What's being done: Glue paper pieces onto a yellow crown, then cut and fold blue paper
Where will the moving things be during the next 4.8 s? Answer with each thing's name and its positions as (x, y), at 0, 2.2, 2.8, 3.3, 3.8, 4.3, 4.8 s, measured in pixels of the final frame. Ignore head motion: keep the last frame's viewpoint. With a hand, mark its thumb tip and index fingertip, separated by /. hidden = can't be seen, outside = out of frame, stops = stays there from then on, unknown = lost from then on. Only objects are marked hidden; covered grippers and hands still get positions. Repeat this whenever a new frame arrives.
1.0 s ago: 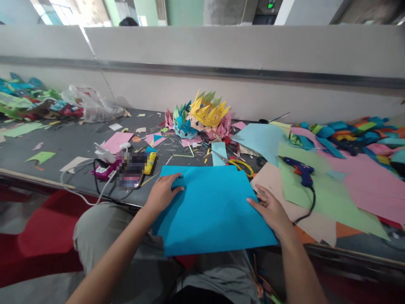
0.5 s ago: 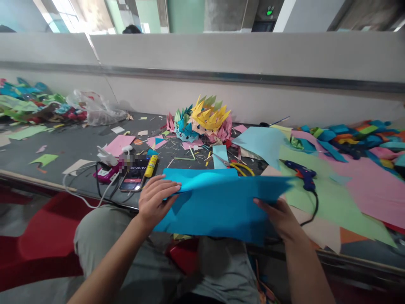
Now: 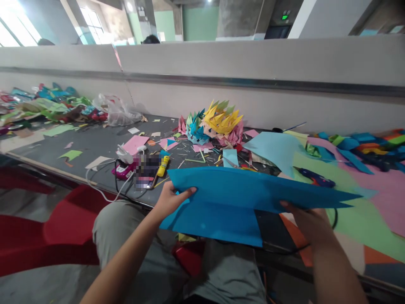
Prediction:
blue paper sheets: (244, 190) (241, 197) (245, 203) (247, 192) (245, 176) (231, 167) (241, 188)
left hand: (196, 188)/(195, 184) (201, 191)/(196, 179) (205, 196)/(199, 183) (208, 195)/(202, 183) (205, 184)/(205, 180) (231, 192)/(232, 189) (228, 200)/(229, 197)
right hand: (280, 200)/(284, 190) (276, 206)/(279, 201) (278, 207)/(282, 199) (280, 204)/(283, 197) (274, 191)/(272, 181) (228, 210)/(230, 179) (241, 199)/(240, 190)

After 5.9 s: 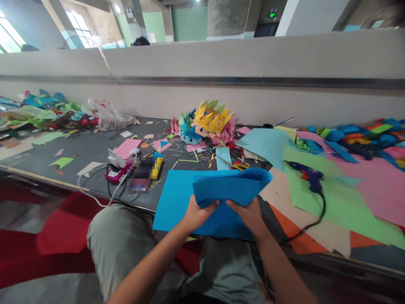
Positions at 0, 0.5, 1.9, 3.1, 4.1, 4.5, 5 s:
blue paper sheets: (229, 187) (229, 190) (228, 213) (206, 188) (208, 190) (208, 191) (204, 190)
left hand: (219, 199)/(219, 189) (218, 201)/(218, 190) (204, 220)/(198, 227) (184, 182)/(180, 184) (203, 210)/(197, 186) stops
right hand: (227, 200)/(228, 190) (224, 203)/(224, 195) (240, 189)/(235, 190) (224, 172)/(225, 174) (204, 222)/(203, 208) (237, 217)/(231, 210) (238, 214)/(233, 212)

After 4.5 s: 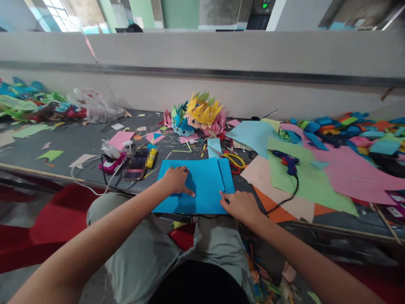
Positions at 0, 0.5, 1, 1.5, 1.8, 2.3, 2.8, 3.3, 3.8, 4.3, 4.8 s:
blue paper sheets: (199, 178) (196, 177) (196, 179) (202, 174) (201, 173) (200, 173) (201, 174) (218, 195) (217, 185) (215, 183) (213, 180)
left hand: (194, 197)/(191, 172) (194, 197)/(191, 172) (196, 196)/(190, 173) (192, 193)/(194, 172) (176, 193)/(181, 171) (174, 194)/(179, 172) (208, 191)/(207, 185) (194, 194)/(199, 194) (200, 188)/(195, 188) (199, 180)/(197, 176) (199, 178)/(200, 175)
right hand: (224, 198)/(220, 193) (225, 195)/(221, 195) (225, 194)/(221, 190) (206, 193)/(203, 188) (206, 193)/(202, 187) (230, 192)/(226, 188) (233, 190)/(230, 188) (235, 198)/(231, 185) (227, 186)/(230, 186) (225, 182)/(223, 178) (225, 181)/(223, 175)

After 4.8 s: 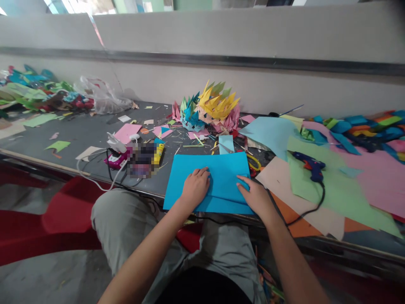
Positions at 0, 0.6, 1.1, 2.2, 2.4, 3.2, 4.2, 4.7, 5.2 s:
blue paper sheets: (225, 181) (225, 176) (225, 174) (227, 175) (227, 174) (225, 178) (224, 177) (226, 179) (226, 172)
left hand: (209, 178)/(210, 174) (210, 172)/(212, 170) (209, 171)/(211, 168) (206, 192)/(215, 169) (204, 193)/(215, 170) (207, 196)/(217, 173) (205, 199)/(215, 170) (208, 196)/(212, 169) (208, 186)/(212, 170)
right hand: (238, 183)/(236, 176) (241, 180)/(236, 176) (242, 177)/(237, 174) (241, 179)/(238, 174) (242, 178)/(241, 172) (230, 205)/(225, 194) (255, 205)/(257, 221) (252, 193)/(247, 187) (210, 181)/(212, 168)

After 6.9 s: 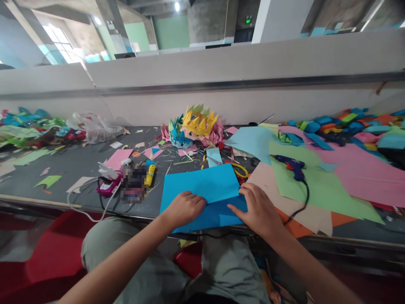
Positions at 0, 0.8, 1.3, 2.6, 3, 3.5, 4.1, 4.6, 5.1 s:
blue paper sheets: (214, 184) (213, 246) (207, 241) (213, 259) (212, 240) (213, 235) (207, 237) (218, 214) (199, 200)
left hand: (205, 206)/(203, 206) (204, 254)/(209, 251) unknown
right hand: (231, 202)/(237, 194) (219, 256)/(228, 258) (231, 249)/(230, 235) (213, 257)/(223, 259) (224, 239)/(235, 247) (228, 222)/(235, 231) (218, 228)/(223, 241) (238, 209)/(232, 207) (224, 214)/(223, 202)

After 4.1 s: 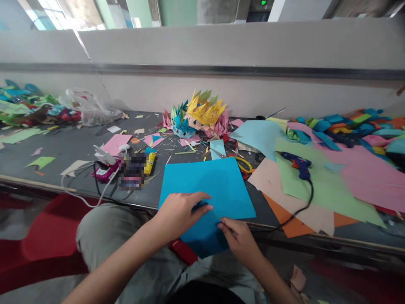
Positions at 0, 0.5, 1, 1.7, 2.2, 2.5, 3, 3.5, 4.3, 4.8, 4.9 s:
blue paper sheets: (208, 230) (219, 208) (199, 192) (183, 173) (193, 202) (188, 213) (196, 214) (204, 210) (208, 211) (209, 207) (210, 207)
large blue paper sheet: (206, 184) (206, 184) (206, 184) (177, 162) (213, 197) (211, 209) (218, 212) (185, 201) stops
clear plastic ruler: hidden hidden hidden hidden hidden hidden (225, 165) (223, 188) (229, 194) (223, 184) (222, 183)
left hand: (208, 206)/(207, 200) (198, 191)/(196, 183) (208, 219)/(216, 202) (172, 201)/(184, 184) (187, 223)/(204, 213) (180, 236)/(199, 226) (189, 241)/(209, 228) (220, 242)/(219, 217) (219, 226)/(218, 219) (212, 234)/(211, 195) (211, 231)/(211, 194)
right hand: (219, 221)/(223, 235) (241, 204)/(233, 201) (226, 207)/(224, 196) (262, 199)/(256, 196) (218, 169)/(215, 165) (208, 170)/(211, 164) (207, 163)/(209, 159) (197, 194)/(193, 183) (206, 198)/(199, 192) (206, 187)/(200, 183) (205, 186)/(200, 183)

